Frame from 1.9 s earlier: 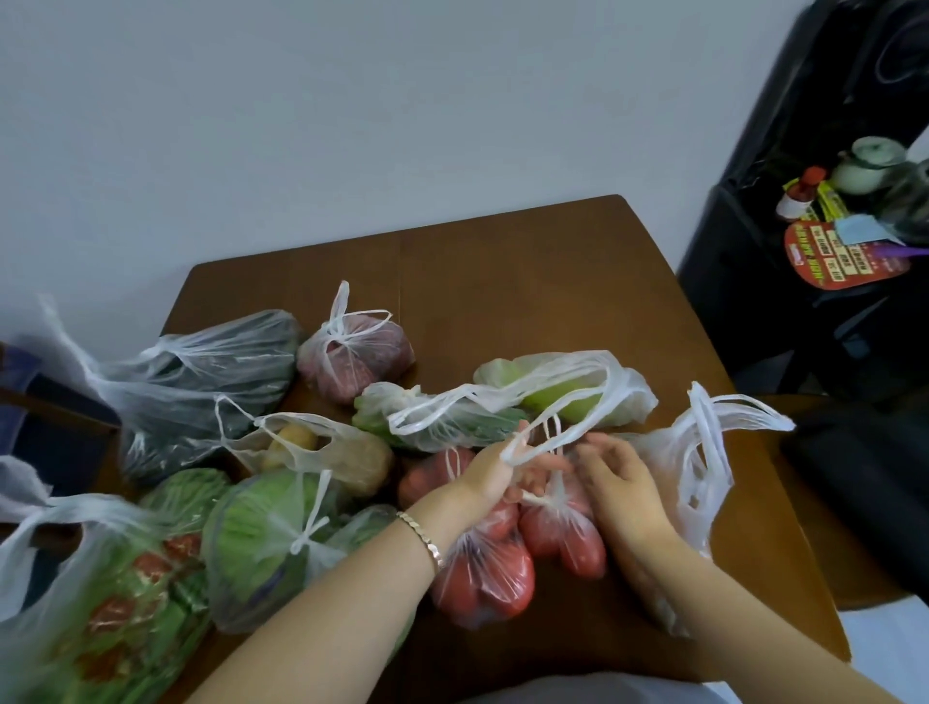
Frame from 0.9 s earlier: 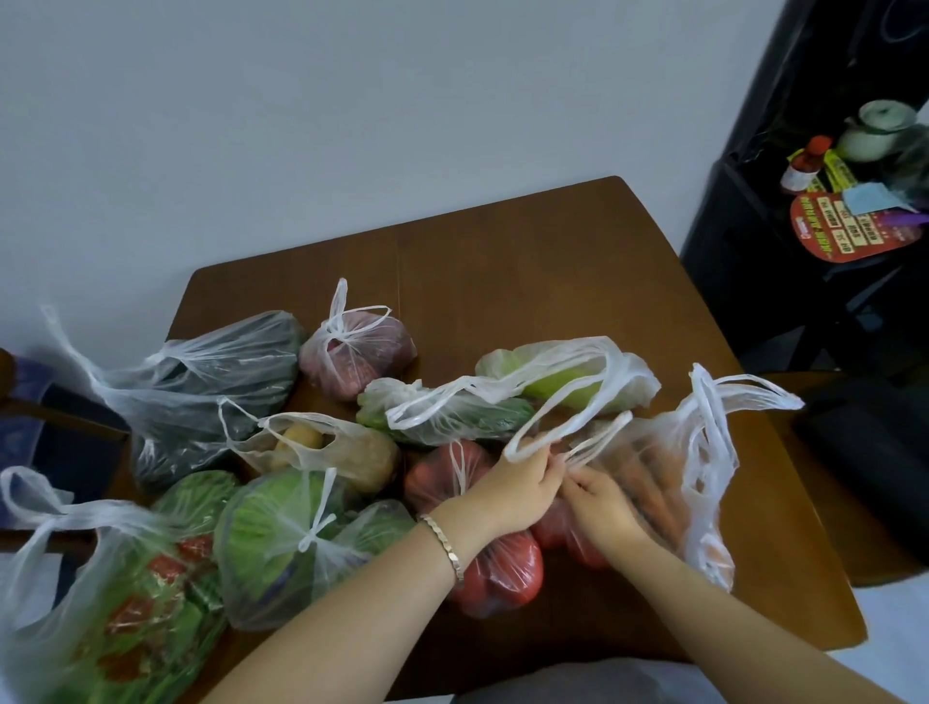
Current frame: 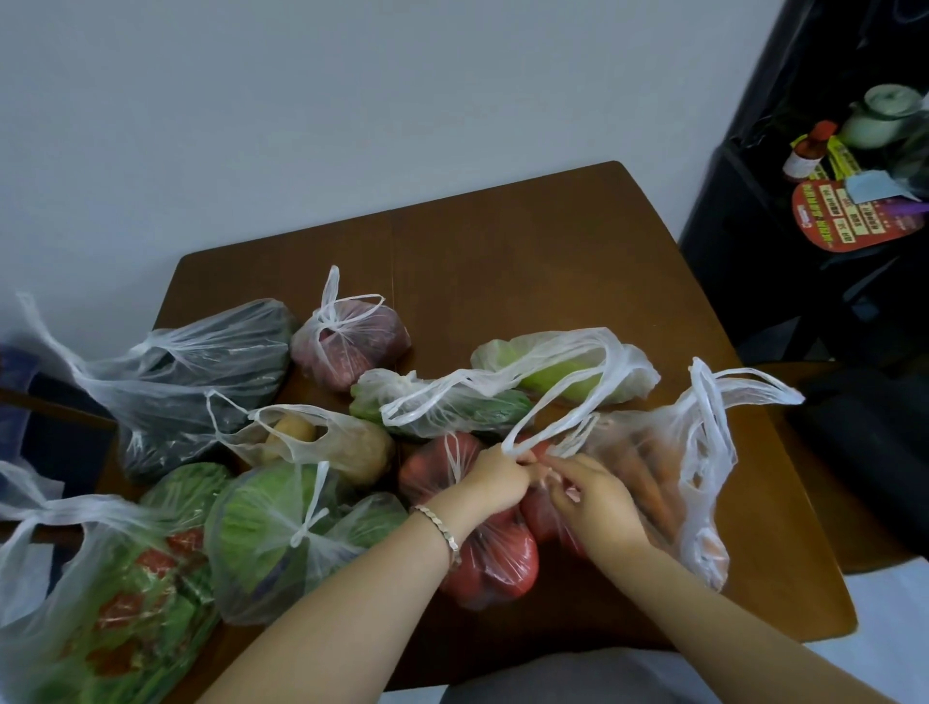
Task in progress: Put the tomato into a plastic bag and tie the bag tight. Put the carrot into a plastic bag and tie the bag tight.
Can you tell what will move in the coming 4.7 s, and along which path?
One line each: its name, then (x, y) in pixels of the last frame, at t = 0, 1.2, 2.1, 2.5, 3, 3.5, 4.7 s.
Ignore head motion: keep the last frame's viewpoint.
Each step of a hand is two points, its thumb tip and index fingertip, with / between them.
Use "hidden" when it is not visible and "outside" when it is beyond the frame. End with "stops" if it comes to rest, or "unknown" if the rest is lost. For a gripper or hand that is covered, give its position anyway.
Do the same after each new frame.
small plastic bag of tomatoes: (549, 514) (554, 514) (546, 508) (533, 478) stops
plastic bag of carrots: (662, 479) (662, 479) (662, 479) (689, 513) (716, 515) (730, 483) (706, 491)
left hand: (546, 465)/(544, 476) (537, 469)/(543, 477) (506, 438)/(512, 452) (635, 417)/(645, 434) (740, 443)/(714, 438) (633, 391)/(654, 432) (653, 401)/(666, 419)
right hand: (552, 477)/(541, 449) (550, 485)/(539, 475) (544, 503)/(540, 507) (670, 399)/(701, 371) (841, 375)/(834, 436) (823, 329)/(815, 376) (732, 426)/(746, 431)

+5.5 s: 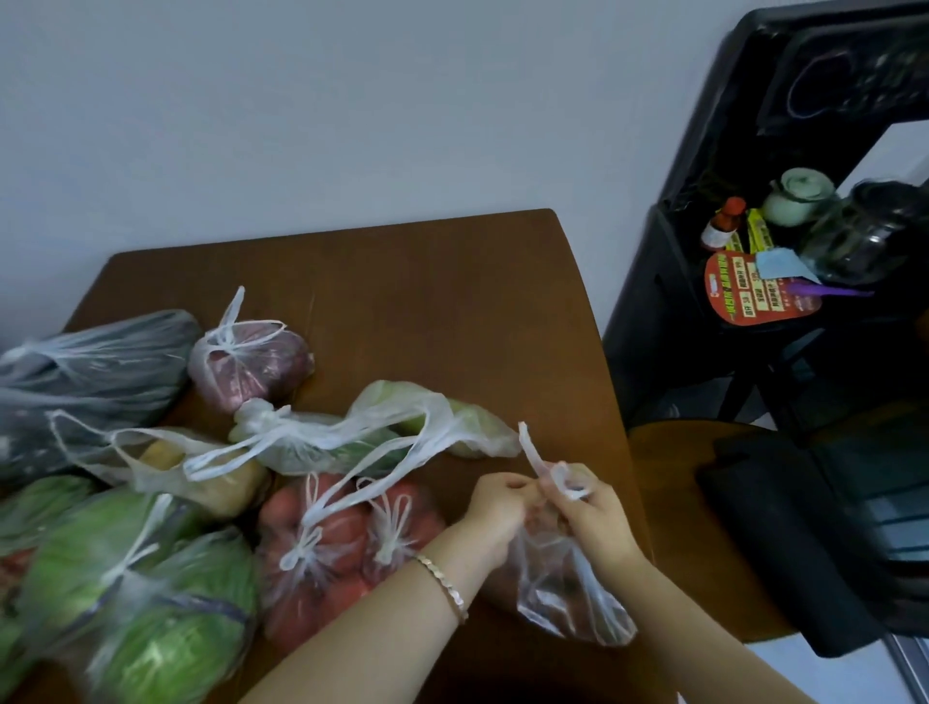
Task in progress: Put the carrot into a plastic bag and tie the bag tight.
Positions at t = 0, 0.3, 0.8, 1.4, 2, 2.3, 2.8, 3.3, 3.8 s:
plastic bag of carrots: (559, 578) (555, 584) (559, 587) (548, 591) (548, 571) (561, 587) (539, 586) (541, 596) (549, 595)
left hand: (558, 481)/(555, 500) (548, 480)/(567, 472) (549, 475)/(569, 477) (539, 476)/(552, 494) (470, 475)/(477, 495) (549, 500)/(559, 533) (526, 476)/(556, 499) (547, 478)/(561, 511) (544, 521)/(548, 511)
right hand: (541, 483)/(531, 475) (546, 479)/(525, 487) (545, 502)/(541, 517) (551, 488)/(541, 492) (619, 513)/(618, 561) (580, 451)/(570, 504) (541, 521)/(523, 521) (530, 535)/(525, 549) (541, 523)/(532, 545)

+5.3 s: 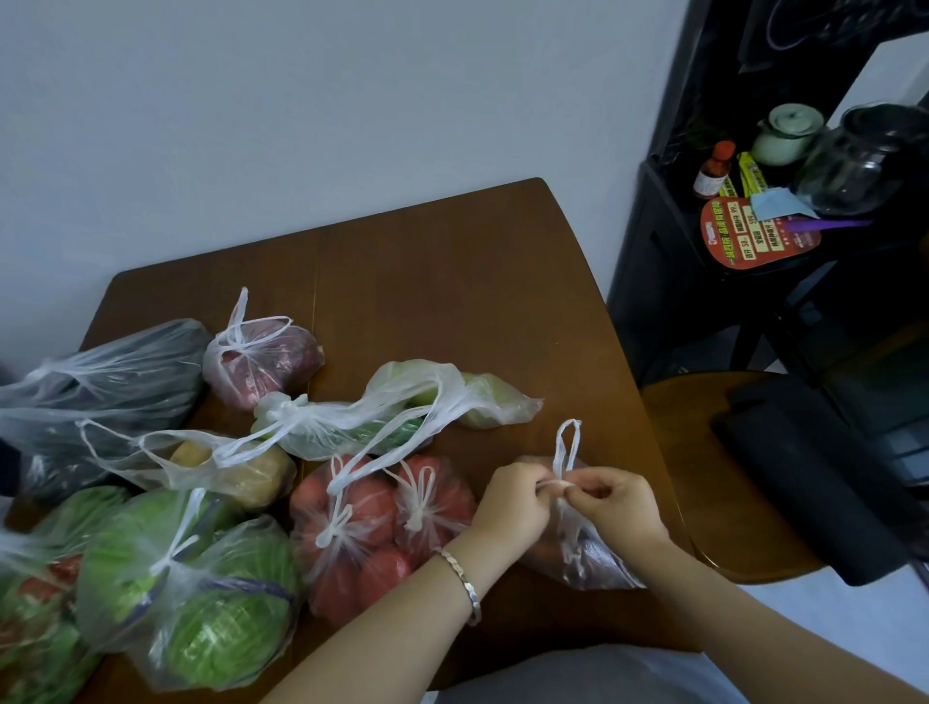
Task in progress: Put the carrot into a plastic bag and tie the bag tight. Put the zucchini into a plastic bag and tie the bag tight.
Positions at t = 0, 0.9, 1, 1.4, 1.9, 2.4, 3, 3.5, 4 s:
plastic bag with pale green zucchini: (450, 395) (450, 395) (450, 395) (450, 395) (430, 398) (480, 398) (539, 438) (575, 455) (550, 446)
left hand: (553, 475)/(558, 476) (553, 481)/(560, 486) (554, 480)/(558, 485) (540, 473)/(553, 481) (421, 451)/(429, 446) (413, 334)/(443, 343) (488, 366)/(481, 381) (520, 388)/(533, 416) (522, 391)/(542, 409)
right hand: (564, 491)/(559, 479) (571, 500)/(554, 490) (564, 500)/(556, 488) (565, 501)/(561, 513) (457, 425)/(443, 351) (537, 322)/(520, 365) (568, 377)/(557, 384) (510, 426)/(498, 435) (542, 384)/(527, 398)

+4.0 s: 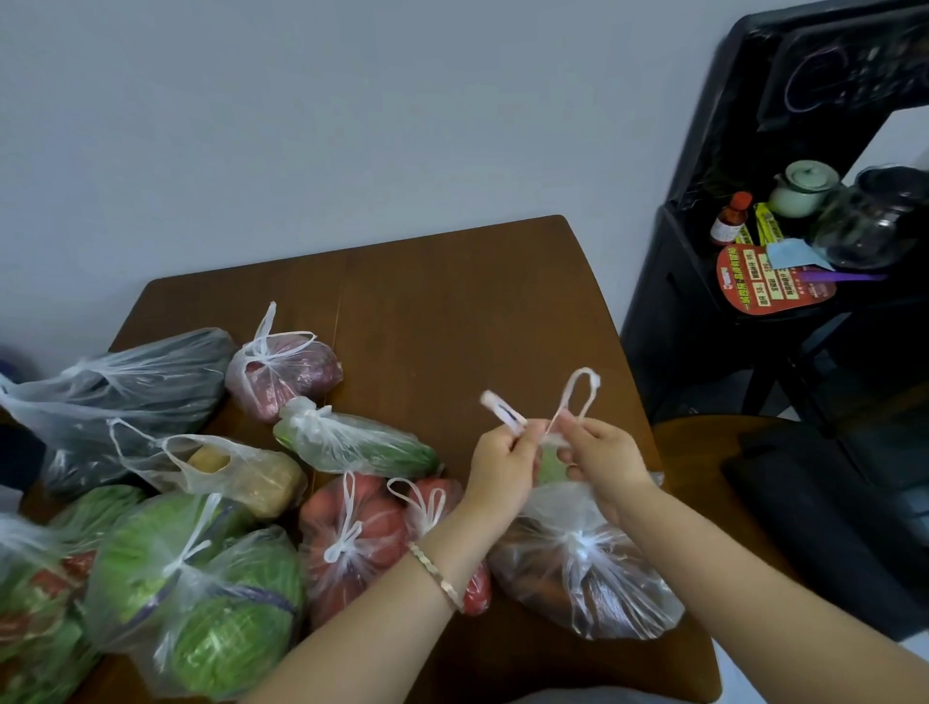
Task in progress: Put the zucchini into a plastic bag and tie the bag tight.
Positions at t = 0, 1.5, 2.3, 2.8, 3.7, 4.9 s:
plastic bag with pale green zucchini: (563, 476) (552, 457) (575, 468) (561, 467) (568, 473) (560, 475)
left hand: (538, 420)/(557, 439) (469, 400)/(490, 418) (558, 408)/(580, 439) (512, 396)/(541, 407) (548, 439)/(550, 438) (550, 455)/(542, 480)
right hand: (557, 415)/(543, 427) (652, 386)/(653, 419) (581, 382)/(570, 370) (561, 419)/(545, 433) (548, 430)/(539, 458) (551, 454)/(548, 454)

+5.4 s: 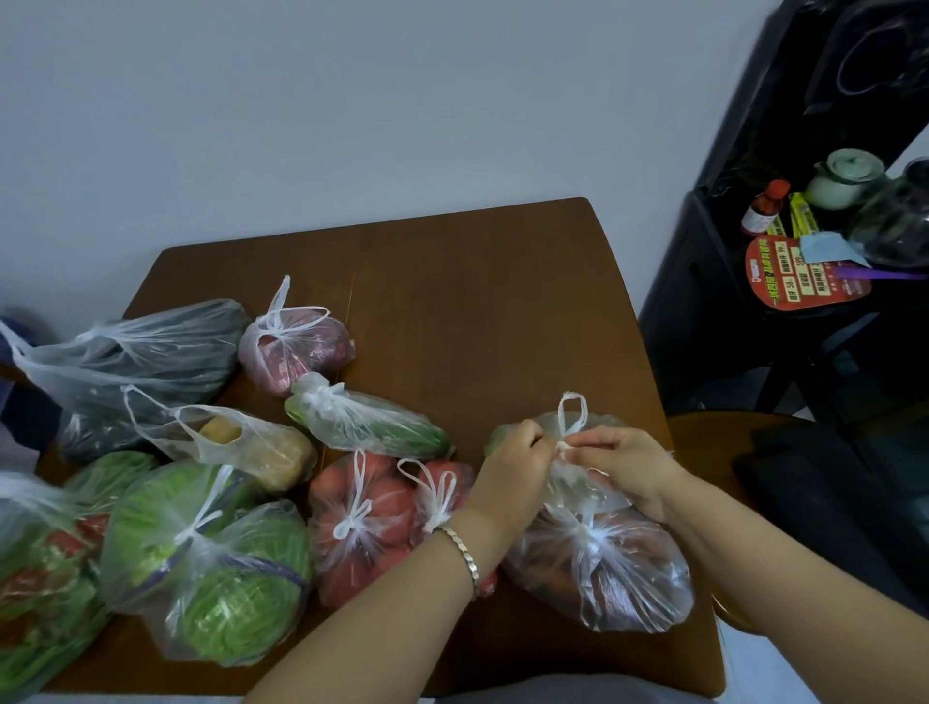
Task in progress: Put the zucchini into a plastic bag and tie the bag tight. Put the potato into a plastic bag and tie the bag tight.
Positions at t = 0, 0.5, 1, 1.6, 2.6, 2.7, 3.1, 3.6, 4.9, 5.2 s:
plastic bag with pale green zucchini: (569, 462) (564, 465) (567, 469) (551, 446) (535, 448) stops
plastic bag of potatoes: (245, 447) (245, 447) (245, 447) (245, 447) (154, 435) (136, 432) (164, 440) (189, 443) (182, 447) (199, 432)
left hand: (550, 458)/(550, 453) (557, 440)/(560, 443) (557, 440)/(563, 450) (523, 429)/(531, 445) (137, 393)/(116, 420) (130, 386)/(134, 404) (169, 400)/(185, 388) (195, 414)/(211, 390) (200, 419)/(183, 421) (198, 387)/(197, 401)
right hand: (560, 457)/(557, 444) (570, 460)/(549, 439) (566, 451)/(553, 443) (561, 456)/(561, 457) (183, 438)/(210, 424) (173, 413)/(185, 422) (206, 390)/(188, 412) (209, 411)/(197, 411) (197, 414)/(185, 430) (229, 421)/(208, 441)

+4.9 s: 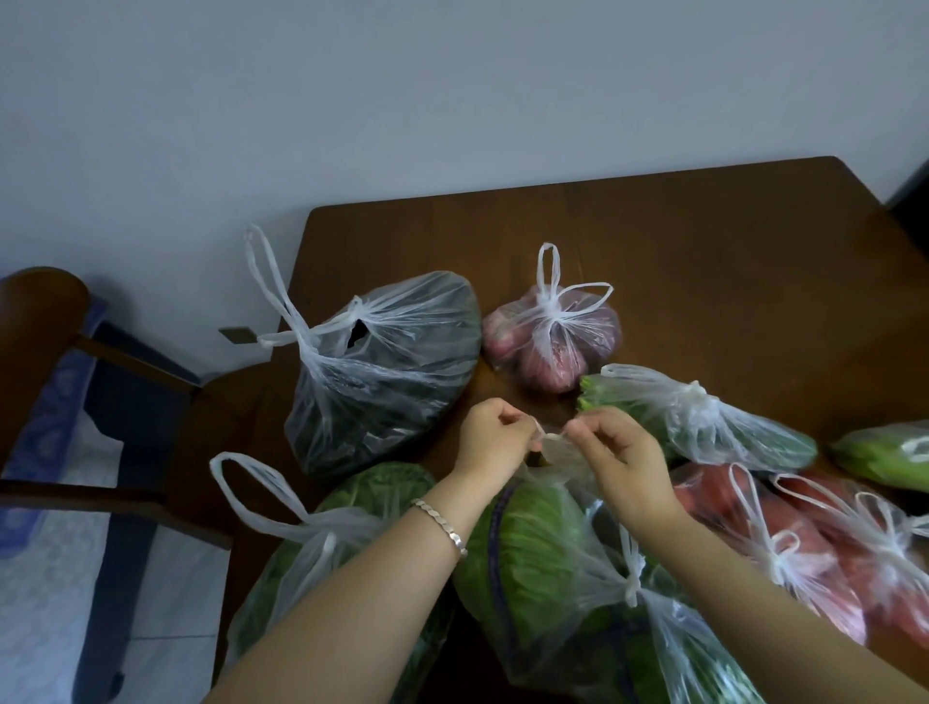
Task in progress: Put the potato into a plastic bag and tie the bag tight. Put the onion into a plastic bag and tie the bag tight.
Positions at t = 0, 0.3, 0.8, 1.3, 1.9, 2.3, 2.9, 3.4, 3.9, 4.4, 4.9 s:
plastic bag of potatoes: (557, 467) (548, 445) (557, 441) (543, 447) (550, 452) (562, 457) (556, 457) (560, 465) (574, 468) (559, 472) (564, 451)
left hand: (526, 426)/(530, 431) (492, 384)/(489, 401) (517, 382)/(531, 401) (560, 381)/(561, 400) (532, 413)/(536, 415) (571, 432)/(564, 424) (560, 429)/(560, 430) (556, 432)/(558, 435) (551, 430)/(555, 430) (548, 436)/(550, 444) (520, 367)/(530, 368)
right hand: (566, 425)/(564, 446) (594, 432)/(606, 462) (595, 396)/(582, 396) (548, 418)/(539, 416) (568, 416)/(560, 426) (571, 419)/(562, 427) (566, 438)/(561, 408) (563, 434)/(559, 434) (560, 448)/(562, 435) (565, 462)/(565, 458) (573, 406)/(566, 401)

